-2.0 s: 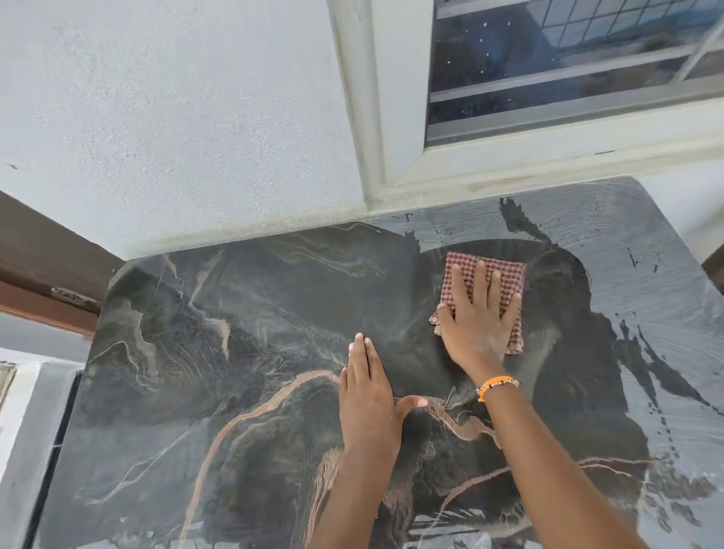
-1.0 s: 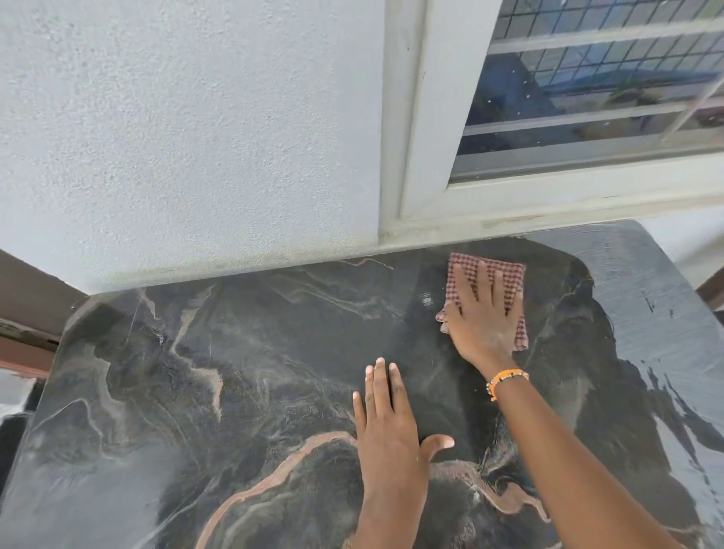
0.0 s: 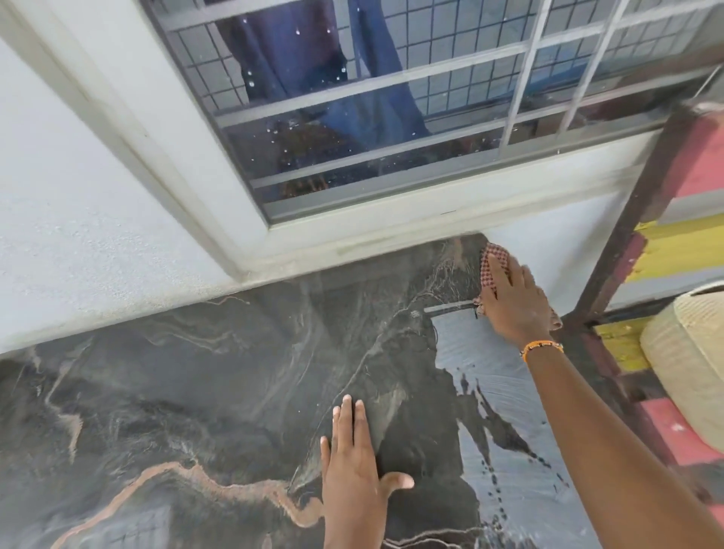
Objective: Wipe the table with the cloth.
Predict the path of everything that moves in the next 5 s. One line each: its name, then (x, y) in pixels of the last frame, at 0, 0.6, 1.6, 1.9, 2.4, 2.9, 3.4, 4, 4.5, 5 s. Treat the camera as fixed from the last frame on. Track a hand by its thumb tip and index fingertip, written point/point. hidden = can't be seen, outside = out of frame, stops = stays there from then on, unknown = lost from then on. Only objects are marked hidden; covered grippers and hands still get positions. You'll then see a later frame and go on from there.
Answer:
red checkered cloth: (506, 283) (391, 328) (343, 359) (388, 386) (477, 403) (323, 487) (590, 504) outside outside outside
left hand: (411, 463)/(349, 391) (434, 452)/(370, 385) (400, 536)/(308, 466) outside/(311, 501) outside/(312, 510) outside outside outside outside outside
right hand: (488, 287)/(495, 254) (372, 362)/(356, 323) (313, 395)/(306, 347) (367, 426)/(349, 378) (437, 411)/(448, 362) (305, 541)/(278, 483) (536, 501)/(554, 446) outside/(504, 532) outside outside

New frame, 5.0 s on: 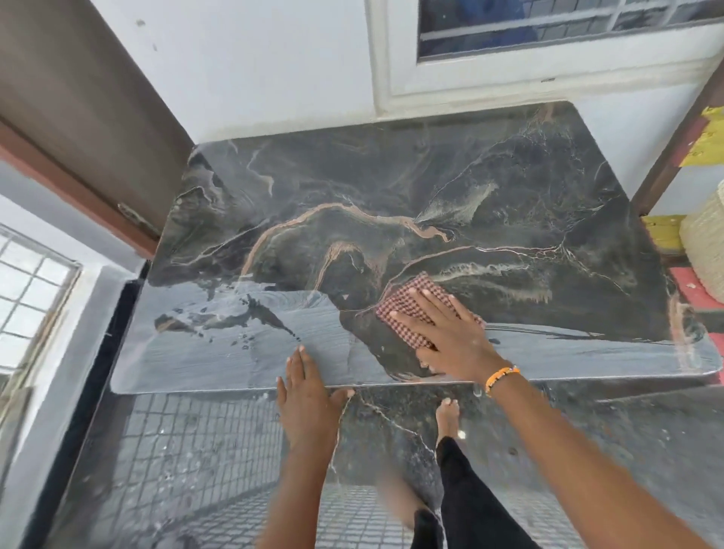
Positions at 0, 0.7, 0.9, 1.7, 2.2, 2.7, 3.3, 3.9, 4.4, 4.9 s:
red checkered cloth: (424, 312) (283, 345) (322, 272) (254, 266) (143, 316) (192, 310) (172, 358) (142, 356) (332, 347) (356, 368)
left hand: (348, 381)/(296, 343) (272, 393)/(207, 362) (250, 382)/(186, 357) (206, 376)/(135, 349) (143, 406)/(102, 367) (132, 397)/(117, 373) (112, 412)/(115, 387) (116, 441)/(123, 403) (214, 426)/(230, 394) (252, 424)/(261, 382)
right hand: (418, 345)/(397, 307) (286, 381)/(255, 354) (320, 298)/(294, 271) (253, 292)/(225, 267) (137, 349)/(116, 322) (172, 332)/(176, 293) (169, 394)/(151, 354) (117, 390)/(115, 353) (326, 372)/(314, 335) (323, 377)/(343, 338)

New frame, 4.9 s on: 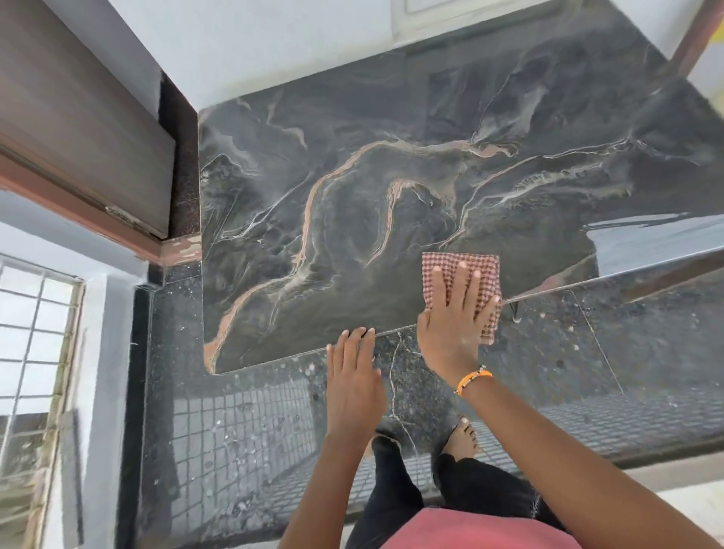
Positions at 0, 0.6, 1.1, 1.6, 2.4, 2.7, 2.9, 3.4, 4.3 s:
red checkered cloth: (462, 294) (617, 237) (550, 261) (699, 211) outside outside outside outside outside
left hand: (372, 369)/(369, 329) (485, 346)/(488, 300) (517, 341)/(496, 287) (635, 274)/(631, 210) outside outside outside outside outside
right hand: (428, 311)/(440, 270) (595, 247)/(589, 215) (530, 276)/(521, 241) (674, 223)/(665, 191) outside outside outside outside outside

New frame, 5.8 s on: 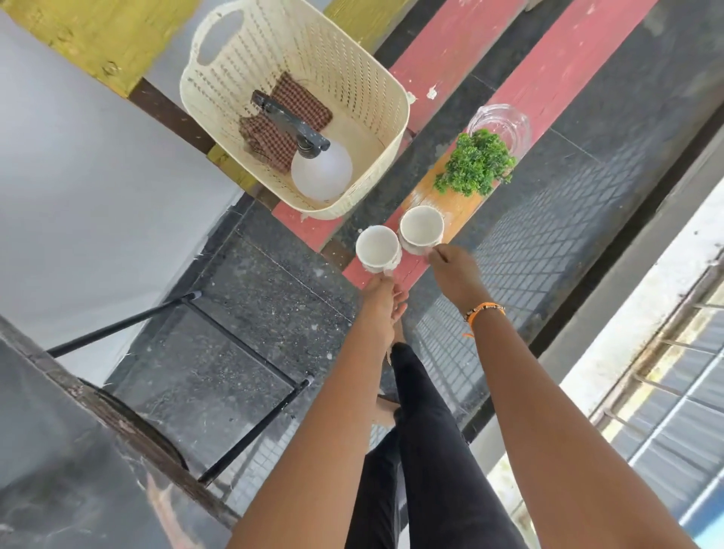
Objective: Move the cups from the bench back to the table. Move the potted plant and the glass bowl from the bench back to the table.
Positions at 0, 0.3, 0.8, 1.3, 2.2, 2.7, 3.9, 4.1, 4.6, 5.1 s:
white cup: (378, 249) (348, 269) outside outside outside outside outside outside outside hidden
white cup: (422, 230) (403, 255) outside outside outside outside outside outside stops
left hand: (391, 275)/(402, 278) (354, 298)/(368, 306) outside outside outside outside outside outside outside outside
right hand: (431, 253)/(429, 269) (412, 282)/(406, 300) (31, 521)/outside outside outside outside outside outside outside outside

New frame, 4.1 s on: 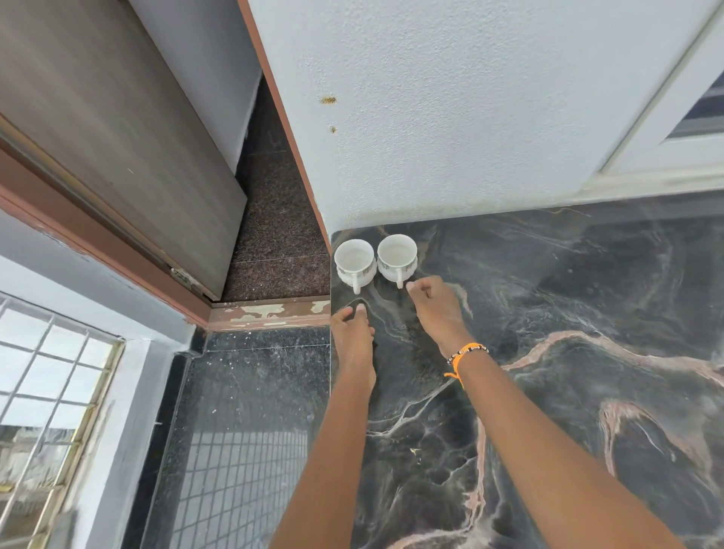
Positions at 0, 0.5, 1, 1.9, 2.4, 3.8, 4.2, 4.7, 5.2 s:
left hand: (360, 307)/(360, 308) (625, 365)/(643, 370) outside outside outside outside outside outside outside
right hand: (409, 282)/(409, 288) (681, 347)/(671, 348) outside outside outside outside outside outside outside

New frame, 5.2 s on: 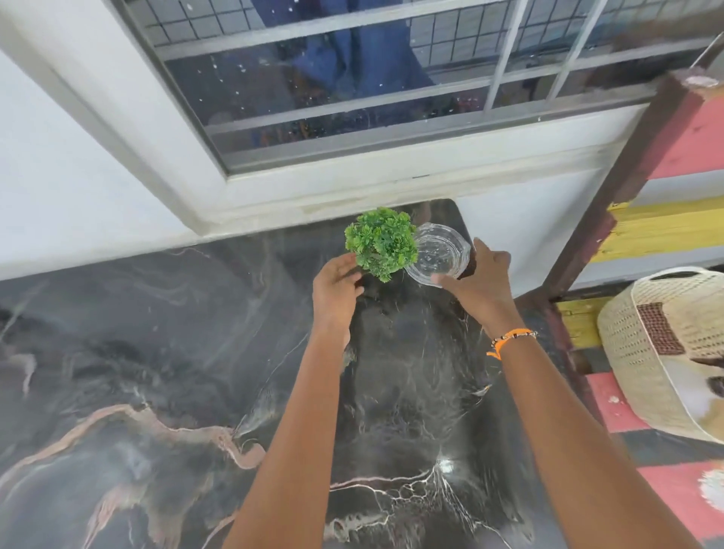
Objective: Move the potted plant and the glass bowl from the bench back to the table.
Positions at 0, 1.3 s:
small green potted plant: (381, 243) (385, 224)
clear glass bowl: (437, 254) (438, 236)
left hand: (349, 284)/(356, 258) (372, 271)/(362, 257)
right hand: (430, 275)/(466, 243) (439, 257)/(455, 236)

